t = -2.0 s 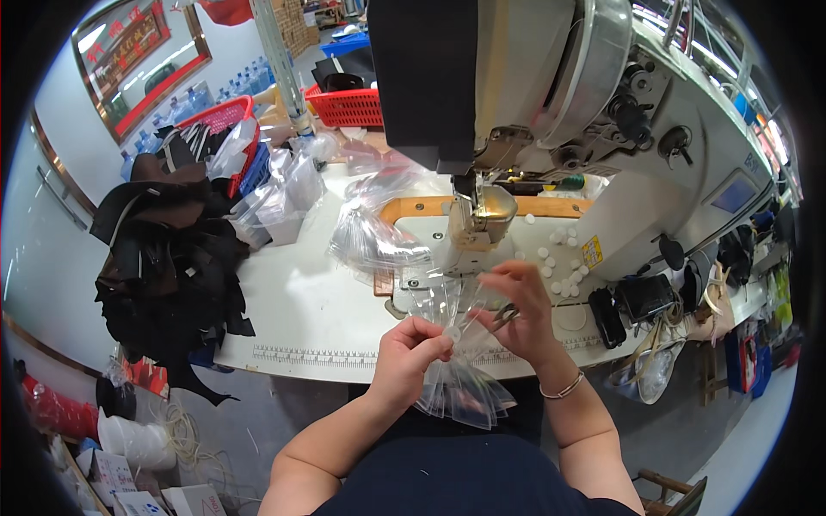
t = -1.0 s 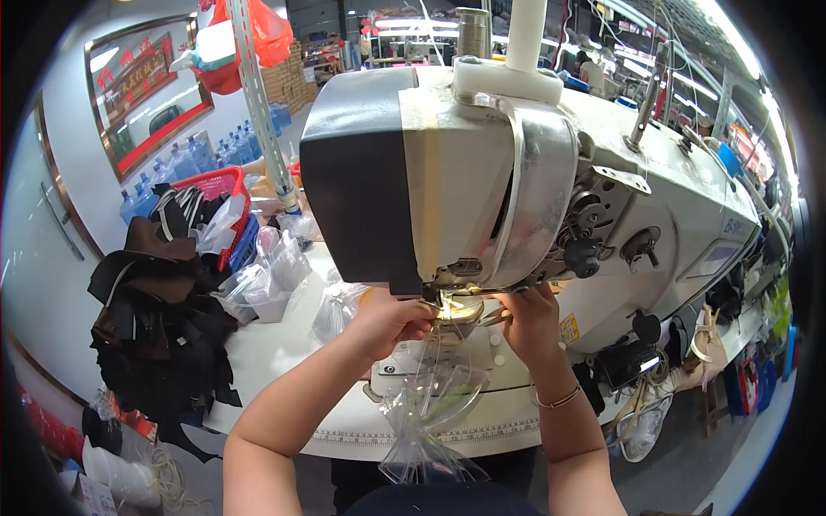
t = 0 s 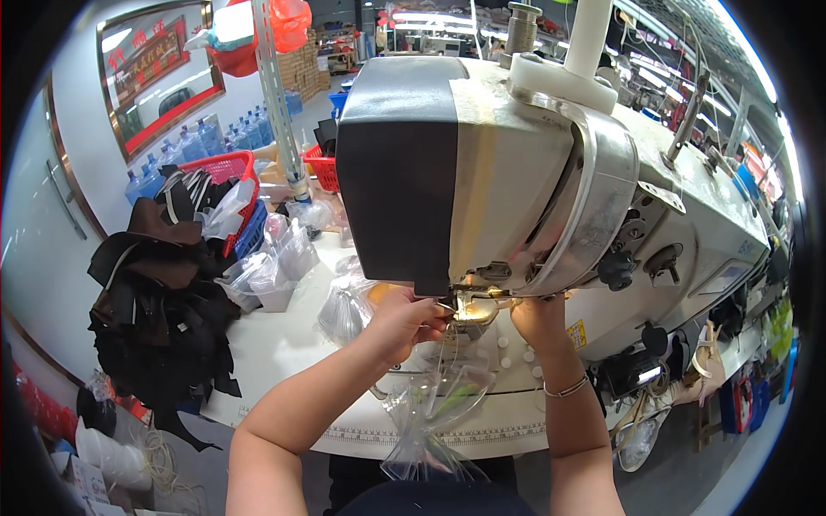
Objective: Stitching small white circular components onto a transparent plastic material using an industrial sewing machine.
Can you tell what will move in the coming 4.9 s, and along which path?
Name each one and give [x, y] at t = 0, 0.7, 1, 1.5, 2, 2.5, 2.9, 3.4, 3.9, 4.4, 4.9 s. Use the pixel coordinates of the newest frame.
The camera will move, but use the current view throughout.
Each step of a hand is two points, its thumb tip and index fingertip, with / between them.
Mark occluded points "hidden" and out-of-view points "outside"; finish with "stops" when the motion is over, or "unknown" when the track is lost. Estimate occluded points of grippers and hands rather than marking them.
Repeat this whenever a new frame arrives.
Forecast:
metal thread snips: [508, 303] [522, 302] [544, 321] [537, 311] [523, 334] [503, 363] [511, 328] [491, 360] [533, 331] [534, 318] [484, 380]
clear plastic piece: [452, 329] [448, 330] [453, 331] [462, 335] [434, 323] [452, 328] stops
left hand: [442, 307]/[445, 305] [434, 299]/[435, 300] [439, 307]/[437, 311] [447, 312]/[442, 315] [401, 283]/[397, 268] [450, 308]/[449, 305] [439, 303]/[443, 307] [441, 305]/[445, 307] [449, 313]/[438, 323] [436, 295]/[437, 270] [442, 305]/[446, 296]
right hand: [519, 292]/[511, 280] [506, 299]/[507, 285] [516, 322]/[515, 318] [540, 292]/[536, 290] [530, 286]/[539, 271] [510, 336]/[498, 322] [512, 315]/[497, 302] [469, 350]/[471, 347] [504, 330]/[500, 339] [512, 294]/[518, 302] [485, 349]/[480, 332]

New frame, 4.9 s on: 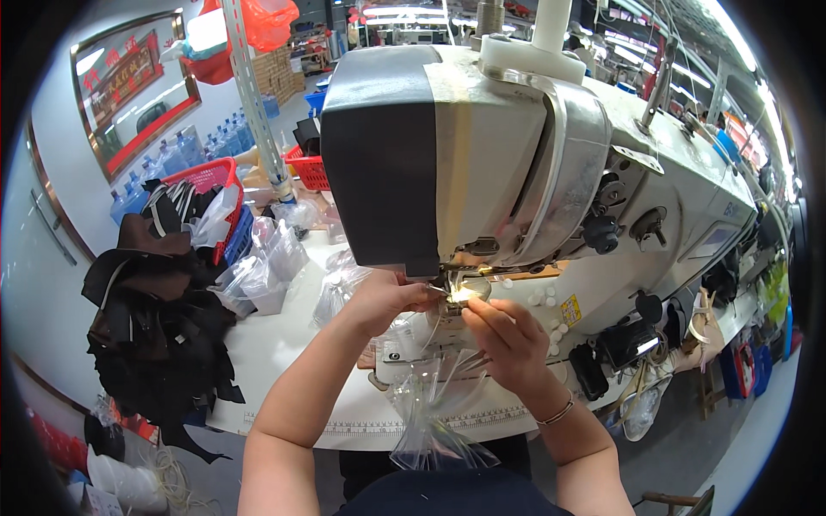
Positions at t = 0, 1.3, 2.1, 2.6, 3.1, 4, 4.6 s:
metal thread snips: [483, 360] [522, 305] [547, 287] [560, 278] [518, 301] [387, 361] [399, 390]
clear plastic piece: [445, 312] [447, 316] [447, 317] [447, 316] [361, 266] [361, 357] [373, 385]
small white disc: hidden hidden hidden hidden [362, 254] [362, 358] [370, 391]
left hand: [433, 291]/[437, 281] [431, 296]/[431, 293] [444, 303]/[437, 307] [438, 297]/[434, 296] [359, 260]/[356, 259] [359, 368]/[348, 346] [363, 397]/[371, 403]
right hand: [481, 329]/[474, 313] [493, 314]/[496, 317] [510, 267]/[516, 264] [537, 277]/[538, 279] [542, 322]/[532, 319] [394, 363]/[393, 346] [404, 405]/[405, 380]

